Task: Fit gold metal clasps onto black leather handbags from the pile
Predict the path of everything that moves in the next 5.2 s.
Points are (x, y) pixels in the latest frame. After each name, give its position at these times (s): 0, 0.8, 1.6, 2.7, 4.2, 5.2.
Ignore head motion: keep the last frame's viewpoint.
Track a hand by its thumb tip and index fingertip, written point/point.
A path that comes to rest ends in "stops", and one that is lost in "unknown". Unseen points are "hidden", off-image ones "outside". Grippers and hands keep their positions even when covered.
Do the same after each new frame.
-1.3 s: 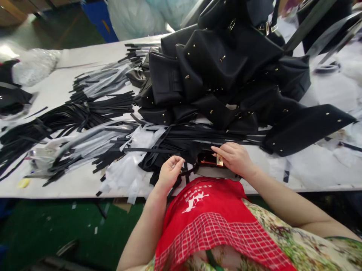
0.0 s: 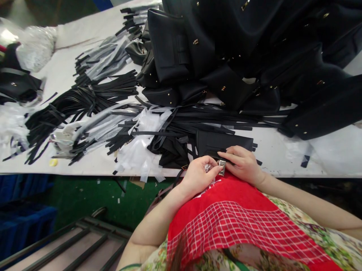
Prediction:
left hand: (222, 167)/(218, 171) (223, 168)/(224, 169) (222, 166)/(220, 172) (229, 164)/(226, 161) (225, 163)/(223, 167) (226, 165)/(221, 164)
right hand: (225, 159)/(217, 155) (220, 166)/(220, 165) (220, 164)/(218, 162) (230, 158)/(230, 157) (225, 161)/(225, 160) (228, 160)/(227, 159)

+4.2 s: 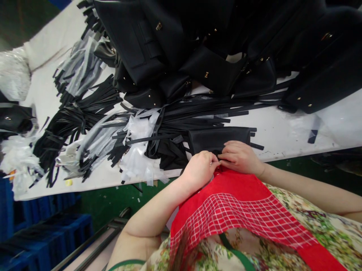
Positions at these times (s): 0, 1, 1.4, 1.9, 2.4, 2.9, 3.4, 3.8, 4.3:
left hand: (218, 163)/(217, 167) (219, 166)/(214, 165) (227, 169)/(219, 177) (222, 168)/(216, 175) (219, 166)/(218, 170) (222, 165)/(219, 171) (223, 165)/(219, 171) (222, 166)/(219, 170) (225, 167)/(222, 170)
right hand: (219, 161)/(219, 159) (221, 159)/(220, 158) (224, 161)/(225, 158) (230, 168)/(230, 163) (228, 165)/(230, 166) (226, 167)/(231, 167) (231, 165)/(229, 163) (230, 166)/(231, 164) (227, 163)/(231, 165)

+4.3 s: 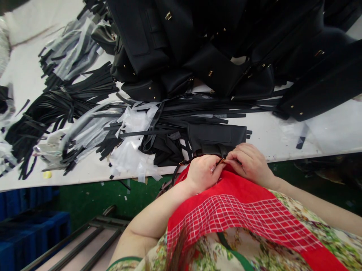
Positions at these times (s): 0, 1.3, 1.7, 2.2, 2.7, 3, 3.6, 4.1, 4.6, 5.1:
left hand: (224, 164)/(220, 167) (224, 163)/(221, 165) (223, 164)/(219, 166) (224, 167)/(220, 169) (217, 179)/(212, 180) (218, 188)/(214, 187) (218, 188)/(213, 188) (216, 184)/(213, 185) (217, 185)/(213, 185) (210, 161)/(208, 166)
right hand: (226, 160)/(229, 162) (226, 160)/(231, 163) (227, 164)/(232, 167) (227, 168)/(232, 172) (222, 173)/(217, 170) (217, 178)/(214, 180) (215, 175)/(217, 179) (215, 167)/(217, 171) (218, 157)/(218, 161) (212, 161)/(205, 159)

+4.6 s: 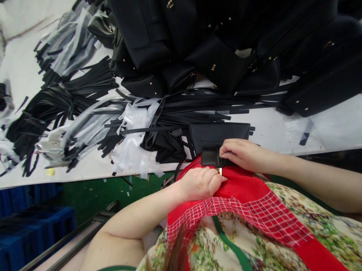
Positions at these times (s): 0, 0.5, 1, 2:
black leather handbag with gold clasp: (218, 139) (217, 137) (218, 139) (221, 114)
left hand: (222, 182)/(217, 181) (215, 158)/(212, 163) (171, 152)/(168, 158) (165, 149)/(170, 151)
right hand: (222, 154)/(222, 158) (216, 158)/(209, 155) (220, 154)/(211, 149) (230, 116)/(238, 96)

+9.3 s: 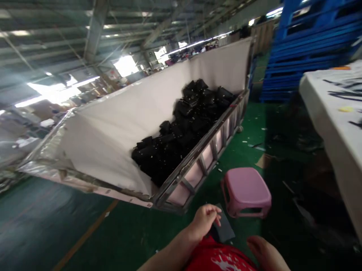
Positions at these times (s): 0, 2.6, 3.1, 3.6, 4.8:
bunch of black leather handbags: (160, 166) (160, 166) (160, 166) (181, 165) (174, 161)
left hand: (220, 211)/(223, 213) (165, 150)/(167, 157) (175, 167)/(172, 172) (182, 175)/(177, 177) (167, 174)/(165, 176)
right hand: (251, 244)/(247, 248) (180, 141)/(181, 142) (190, 144)/(193, 144) unknown

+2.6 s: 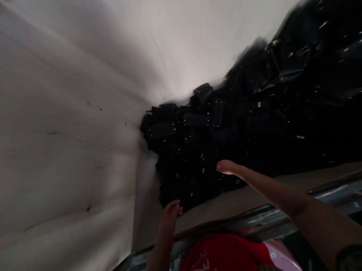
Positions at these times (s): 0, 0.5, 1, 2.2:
bunch of black leather handbags: (189, 181) (189, 181) (195, 179) (190, 173)
left hand: (179, 203)/(178, 203) (184, 200)/(177, 198) (189, 201)/(182, 190) (173, 180)/(169, 179)
right hand: (214, 169)/(215, 167) (224, 157)/(228, 159) unknown

